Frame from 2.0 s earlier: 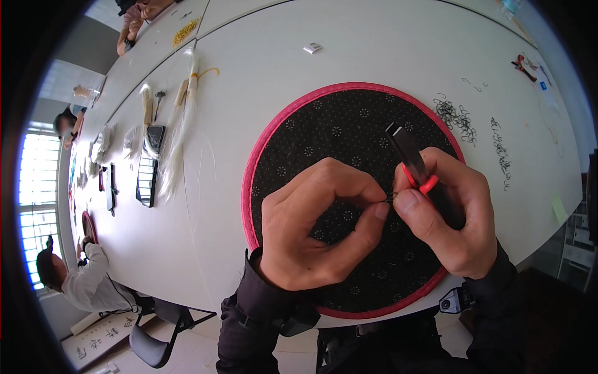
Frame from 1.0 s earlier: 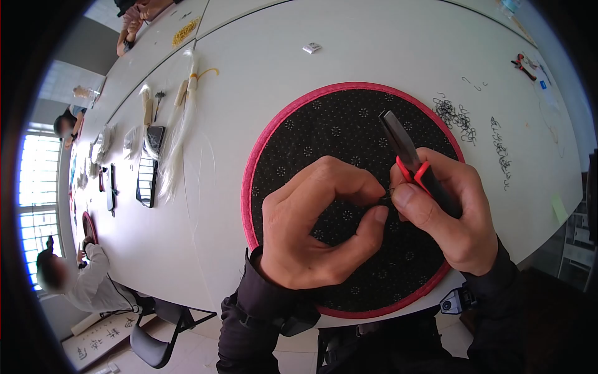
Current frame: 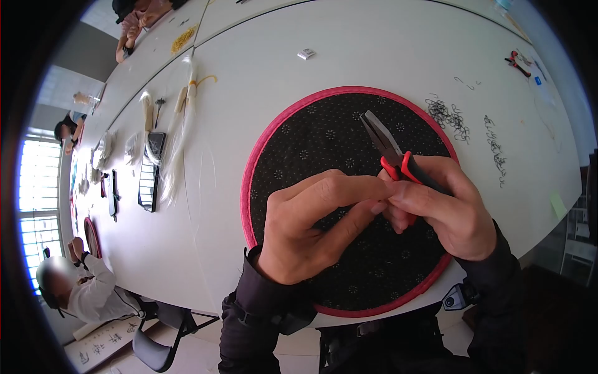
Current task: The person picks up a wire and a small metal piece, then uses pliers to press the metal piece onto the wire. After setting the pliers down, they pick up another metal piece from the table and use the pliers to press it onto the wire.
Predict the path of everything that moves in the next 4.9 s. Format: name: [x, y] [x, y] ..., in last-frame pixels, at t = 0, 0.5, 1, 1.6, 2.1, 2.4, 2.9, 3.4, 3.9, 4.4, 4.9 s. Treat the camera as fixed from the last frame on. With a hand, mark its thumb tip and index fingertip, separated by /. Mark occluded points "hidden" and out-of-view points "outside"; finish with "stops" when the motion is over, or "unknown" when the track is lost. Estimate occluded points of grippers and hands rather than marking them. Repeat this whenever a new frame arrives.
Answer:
red-handled flat-nose pliers: [398, 164] [382, 177] [386, 172] [370, 185] [398, 150] [399, 149] [401, 148] [380, 187] [374, 177] stops
thin clear fishing line: hidden hidden hidden hidden [374, 180] [374, 172] [371, 170] [326, 142] [334, 148] [334, 150] [335, 141]
small dark metal fishhook: [370, 180] [362, 174] hidden hidden [362, 180] [362, 171] [358, 169] [317, 143] [333, 150] stops
left hand: [372, 204]/[377, 188] [347, 182]/[347, 171] [351, 189]/[350, 177] [346, 190]/[346, 179] [351, 188]/[350, 181] [350, 179]/[349, 165] [349, 177]/[344, 170] [312, 151]/[309, 147] [328, 159]/[322, 152] [326, 159]/[321, 155] [323, 157]/[322, 153]
right hand: [397, 185]/[382, 196] [361, 228]/[374, 182] [375, 205]/[380, 188] [364, 212]/[373, 188] [392, 173]/[398, 176] [394, 171]/[398, 177] [395, 172]/[398, 178] [382, 195]/[381, 218] [374, 182]/[374, 214] [372, 188]/[381, 216] [375, 188]/[382, 212]

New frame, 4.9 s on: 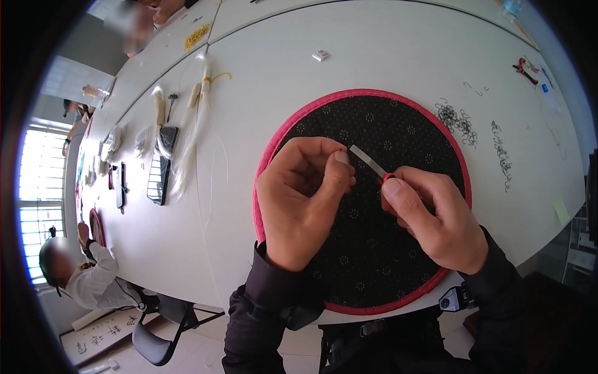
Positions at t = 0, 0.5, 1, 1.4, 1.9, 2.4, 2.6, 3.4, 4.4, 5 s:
red-handled flat-nose pliers: [388, 178] [410, 155] [407, 160] [412, 159] [386, 176] [379, 192] [380, 203] stops
thin clear fishing line: [349, 140] [379, 125] [389, 143] [396, 146] hidden hidden hidden [404, 216] [477, 189] outside
small dark metal fishhook: [347, 150] [380, 171] [390, 179] [382, 172] hidden hidden hidden hidden hidden hidden
left hand: [338, 155]/[337, 152] [373, 173]/[368, 154] [384, 183]/[376, 163] [373, 173]/[377, 159] [329, 150]/[330, 135] [339, 163]/[336, 141] [349, 172]/[339, 142] [309, 182]/[310, 165] [123, 198]/[120, 174] unknown
right hand: [387, 186]/[393, 210] [407, 181]/[393, 163] [404, 180]/[397, 185] [412, 180]/[400, 183] [392, 197]/[390, 179] [384, 212]/[391, 174] [410, 190]/[413, 167] [458, 257]/[443, 248] [555, 198]/[549, 214] outside/[327, 358]

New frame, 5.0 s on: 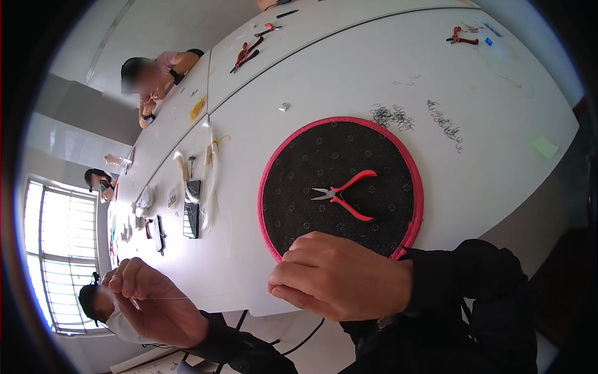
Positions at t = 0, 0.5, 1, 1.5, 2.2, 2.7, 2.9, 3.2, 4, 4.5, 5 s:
thin clear fishing line: [210, 295] [237, 336] [402, 136] [503, 108] hidden hidden hidden hidden hidden hidden hidden
left hand: [114, 291]/[110, 288] [108, 277]/[104, 261] [175, 221]/[175, 207] [444, 135]/[442, 127] [457, 131]/[454, 128] [449, 131]/[451, 127] [440, 131]/[443, 127] [400, 147]/[403, 141] [298, 169]/[302, 162] [324, 120]/[332, 117] [407, 90]/[421, 88]
right hand: [284, 297]/[282, 280] [361, 353]/[351, 336] [567, 113]/[559, 117] unknown

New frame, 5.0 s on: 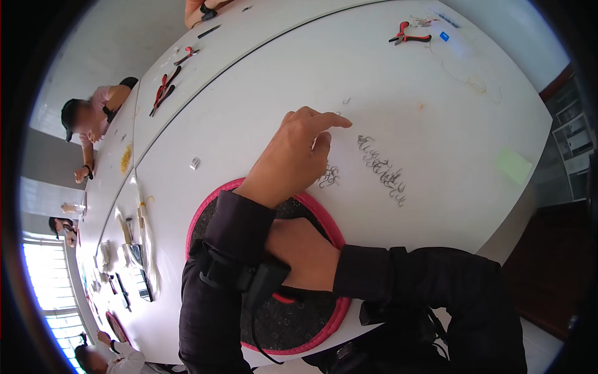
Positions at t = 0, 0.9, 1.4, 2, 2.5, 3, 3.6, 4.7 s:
left hand: [324, 136]/[345, 126] [325, 152]/[355, 149] [325, 151]/[357, 147] [331, 159]/[363, 151] [337, 156]/[370, 152] [337, 154]/[368, 150] [337, 158]/[364, 157] [341, 164]/[369, 160]

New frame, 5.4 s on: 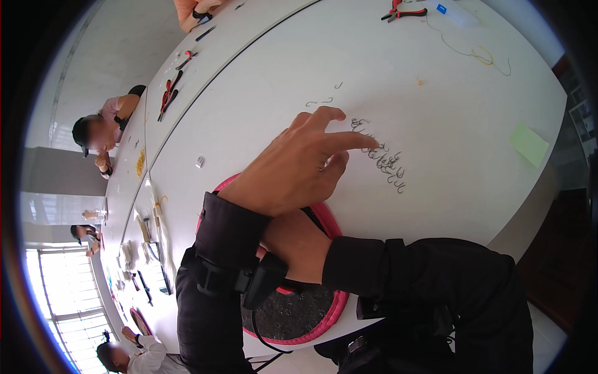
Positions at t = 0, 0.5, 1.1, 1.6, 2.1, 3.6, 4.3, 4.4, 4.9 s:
left hand: [337, 152]/[367, 145] [341, 153]/[369, 148] [344, 153]/[371, 147] [342, 158]/[368, 157] [337, 159]/[362, 157] [353, 171]/[374, 165] [366, 166]/[386, 157] [364, 167]/[383, 159] [365, 171]/[386, 167]
right hand: [256, 259]/[262, 251] [256, 256]/[261, 250] [254, 251]/[262, 246] [260, 257]/[266, 251] [259, 253]/[263, 251] [257, 255]/[258, 251] [273, 271]/[258, 254] [272, 273]/[258, 255] [279, 275]/[266, 264]

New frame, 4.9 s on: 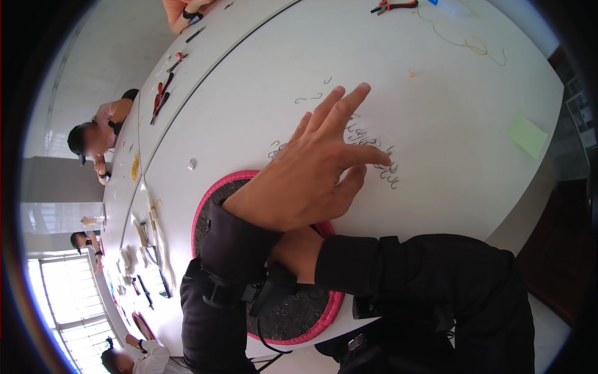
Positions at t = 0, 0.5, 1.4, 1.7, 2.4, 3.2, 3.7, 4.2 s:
small dark metal fishhook: hidden hidden hidden hidden hidden hidden [296, 136] [210, 259]
left hand: [356, 167]/[377, 162] [347, 166]/[373, 166] [355, 174]/[382, 166] [360, 178]/[384, 170] [255, 176]/[277, 142] [194, 263]/[192, 252] [194, 269]/[194, 259] [206, 263]/[211, 254]
right hand: [273, 275]/[260, 264] [268, 274]/[252, 261] [261, 268]/[259, 259] [274, 270]/[258, 259] [245, 242]/[250, 241] [305, 141]/[309, 129] [297, 131]/[302, 128] [214, 269]/[212, 257]

